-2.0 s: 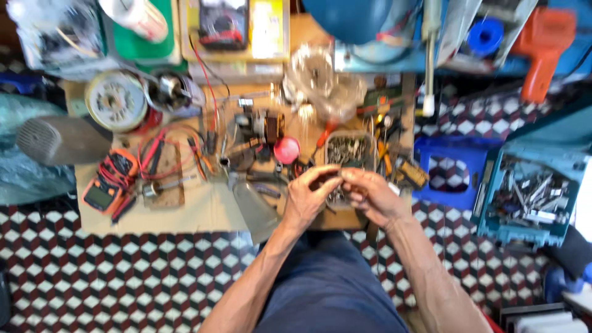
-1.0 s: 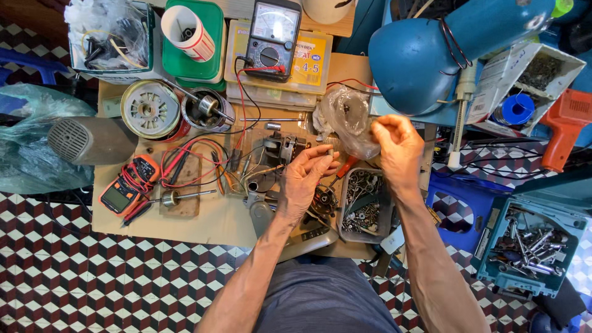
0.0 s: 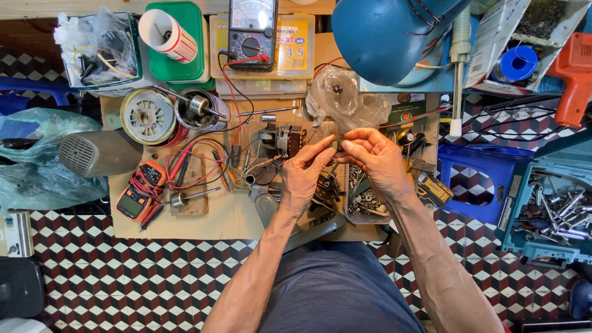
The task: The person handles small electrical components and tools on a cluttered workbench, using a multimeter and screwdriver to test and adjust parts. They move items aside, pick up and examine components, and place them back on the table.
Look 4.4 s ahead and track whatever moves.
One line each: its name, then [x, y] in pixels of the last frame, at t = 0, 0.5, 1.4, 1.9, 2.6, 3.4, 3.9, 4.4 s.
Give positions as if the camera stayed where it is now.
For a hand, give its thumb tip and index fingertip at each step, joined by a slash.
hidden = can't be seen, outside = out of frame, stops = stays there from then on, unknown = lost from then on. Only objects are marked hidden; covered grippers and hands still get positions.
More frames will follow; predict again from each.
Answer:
small metal bushing: [334, 144] [336, 144] [338, 144] [335, 149] [322, 143] [323, 156] hidden hidden
small metal bushing: [340, 144] [342, 144] [344, 143] [345, 141] [354, 115] [365, 84] stops
left hand: [331, 154]/[331, 137] [332, 154]/[331, 137] [334, 154]/[334, 137] [337, 156]/[334, 144] [312, 150]/[319, 139] [309, 155]/[317, 161] [319, 208]/[324, 210] [315, 214]/[322, 224]
right hand: [350, 143]/[347, 135] [351, 144]/[349, 134] [350, 147]/[348, 135] [353, 142]/[356, 132] [367, 84]/[374, 80] [336, 166]/[330, 152] [335, 205]/[328, 204] [328, 231]/[322, 218]

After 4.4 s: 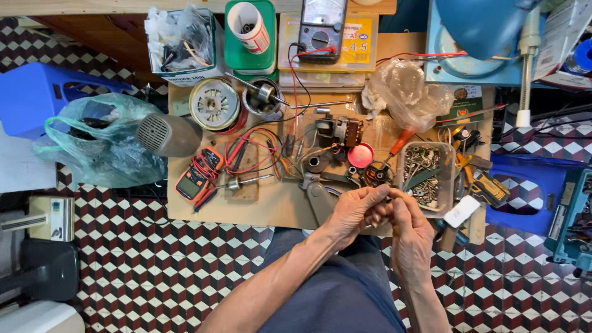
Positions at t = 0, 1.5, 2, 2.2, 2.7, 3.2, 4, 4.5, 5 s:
small metal bushing: [437, 69] [437, 62] [396, 171] [373, 165] [362, 165] [353, 175] [411, 196] [397, 192] [417, 218]
left hand: [381, 188]/[386, 201] [285, 117]/[299, 129] [292, 127]/[295, 128] [284, 124]/[286, 124] [265, 87]/[263, 100] [269, 91]/[267, 94] [268, 85]/[268, 91] [247, 88]/[254, 94] [247, 96]/[252, 97]
right hand: [397, 203]/[388, 192] [433, 69]/[440, 65] [403, 172]/[401, 169] [376, 171]/[377, 164] [368, 168]/[365, 165] [359, 179]/[357, 174] [417, 202]/[415, 199] [402, 194]/[399, 191] [424, 224]/[421, 221]

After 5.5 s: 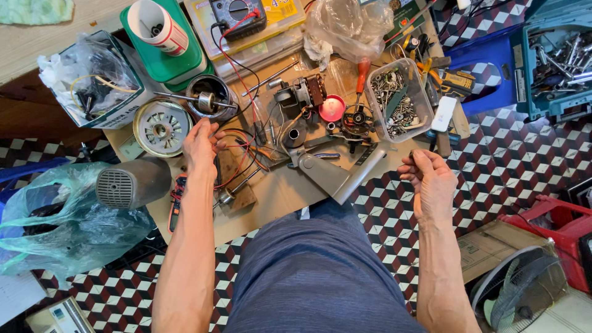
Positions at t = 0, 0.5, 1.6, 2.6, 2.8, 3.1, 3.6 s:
metal motor rotor with short shaft: [230, 194] hidden [220, 196] [236, 198] [245, 194] [263, 193] [282, 192]
small metal bushing: [413, 153] [382, 161] [355, 136] [313, 162] [313, 161] [322, 167] [334, 170]
left hand: [205, 123]/[207, 119] [222, 145]/[229, 149] [254, 170]/[263, 169] [250, 204]/[240, 186] [262, 200]/[252, 175] [272, 200]/[266, 174] [288, 196]/[283, 170]
right hand: [420, 153]/[415, 152] [389, 162]/[385, 160] [360, 135]/[356, 135] [318, 165]/[316, 158] [319, 165]/[315, 156] [328, 168]/[325, 160] [337, 167]/[334, 167]

